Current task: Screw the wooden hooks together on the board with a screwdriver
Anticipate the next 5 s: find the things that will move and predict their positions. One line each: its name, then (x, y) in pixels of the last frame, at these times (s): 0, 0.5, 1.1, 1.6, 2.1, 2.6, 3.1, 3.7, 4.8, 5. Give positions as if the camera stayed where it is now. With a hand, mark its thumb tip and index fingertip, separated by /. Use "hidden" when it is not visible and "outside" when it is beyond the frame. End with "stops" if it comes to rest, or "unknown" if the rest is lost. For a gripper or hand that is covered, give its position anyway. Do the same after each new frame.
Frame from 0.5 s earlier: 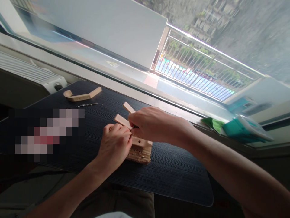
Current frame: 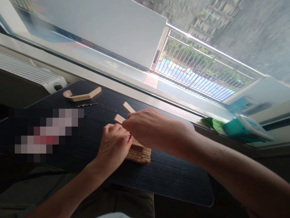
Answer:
right hand: (136, 128)/(135, 137) (140, 128)/(136, 132) (140, 130)/(141, 136) (139, 129)/(141, 134) (138, 128)/(139, 136) (139, 128)/(135, 133) (137, 128)/(142, 132) (137, 131)/(137, 138) (136, 129)/(134, 135) (136, 135)/(137, 142)

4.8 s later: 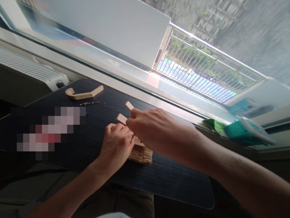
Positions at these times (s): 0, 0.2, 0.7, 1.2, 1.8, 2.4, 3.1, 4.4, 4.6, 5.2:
right hand: (139, 130)/(138, 136) (140, 136)/(140, 143) (140, 134)/(140, 141) (140, 130)/(140, 132) (138, 125)/(138, 132) (138, 132)/(138, 139) (142, 131)/(142, 136) (141, 132)/(142, 135) (143, 131)/(141, 134) (141, 130)/(141, 134)

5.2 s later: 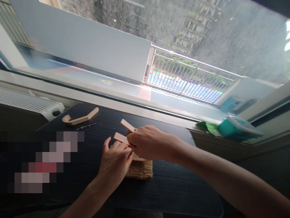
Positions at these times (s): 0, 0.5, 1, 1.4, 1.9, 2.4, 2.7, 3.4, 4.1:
left hand: (129, 153)/(131, 154) (129, 153)/(131, 155) (129, 153)/(131, 155) (129, 153)/(131, 155) (130, 153)/(131, 156) (130, 153)/(130, 156) (130, 153)/(131, 155) (129, 153)/(131, 156) (126, 175)/(135, 171)

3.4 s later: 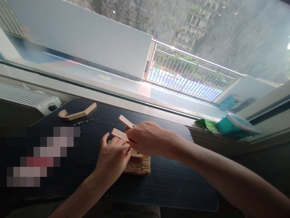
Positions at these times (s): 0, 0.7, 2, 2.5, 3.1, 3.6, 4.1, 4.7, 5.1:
black-handled screwdriver: (131, 144) (131, 146) (137, 122) (137, 120) (136, 121) (135, 122) (135, 123) (137, 122) (134, 125)
left hand: (127, 149)/(129, 152) (124, 170)/(133, 167) (130, 134)/(131, 136) (130, 132)/(131, 137) (132, 133)/(131, 137) (132, 133)/(132, 136) (132, 133)/(132, 137) (132, 133)/(131, 137) (132, 133)/(135, 131)
right hand: (135, 139)/(136, 145) (133, 142)/(134, 144) (139, 118)/(138, 120) (137, 120)/(132, 115) (135, 123)/(133, 118) (135, 121)/(128, 118) (137, 120)/(129, 118) (136, 120)/(130, 118) (136, 124)/(124, 122)

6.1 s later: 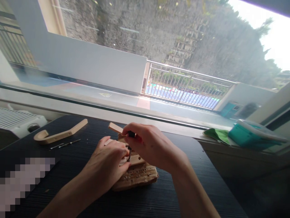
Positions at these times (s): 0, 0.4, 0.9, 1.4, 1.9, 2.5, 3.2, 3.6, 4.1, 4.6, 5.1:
black-handled screwdriver: (130, 142) (130, 142) (130, 140) (133, 140) (129, 148) (127, 147) (131, 146) (130, 147) stops
right hand: (129, 139)/(122, 139) (133, 140)/(120, 136) (128, 140)/(123, 137) (132, 140)/(129, 138) (137, 145)/(133, 154) (135, 145)/(135, 155) (137, 147)/(136, 153) (137, 143)/(135, 151) (134, 149)/(134, 154) (137, 147)/(137, 156) (138, 147)/(137, 156)

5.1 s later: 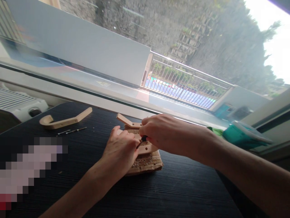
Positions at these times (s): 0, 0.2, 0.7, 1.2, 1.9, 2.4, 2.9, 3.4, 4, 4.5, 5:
black-handled screwdriver: (144, 138) (142, 138) (144, 139) (144, 139) (143, 135) (145, 136) (147, 137) (149, 133) (150, 133) (150, 133) (143, 131)
right hand: (153, 138)/(152, 146) (149, 139)/(150, 146) (151, 137)/(151, 146) (151, 138)/(151, 147) (147, 138)/(146, 142) (151, 138)/(144, 140) (148, 140)/(139, 140) (149, 130)/(139, 129) (150, 127)/(140, 126) (149, 127)/(138, 125) (157, 115)/(150, 103)

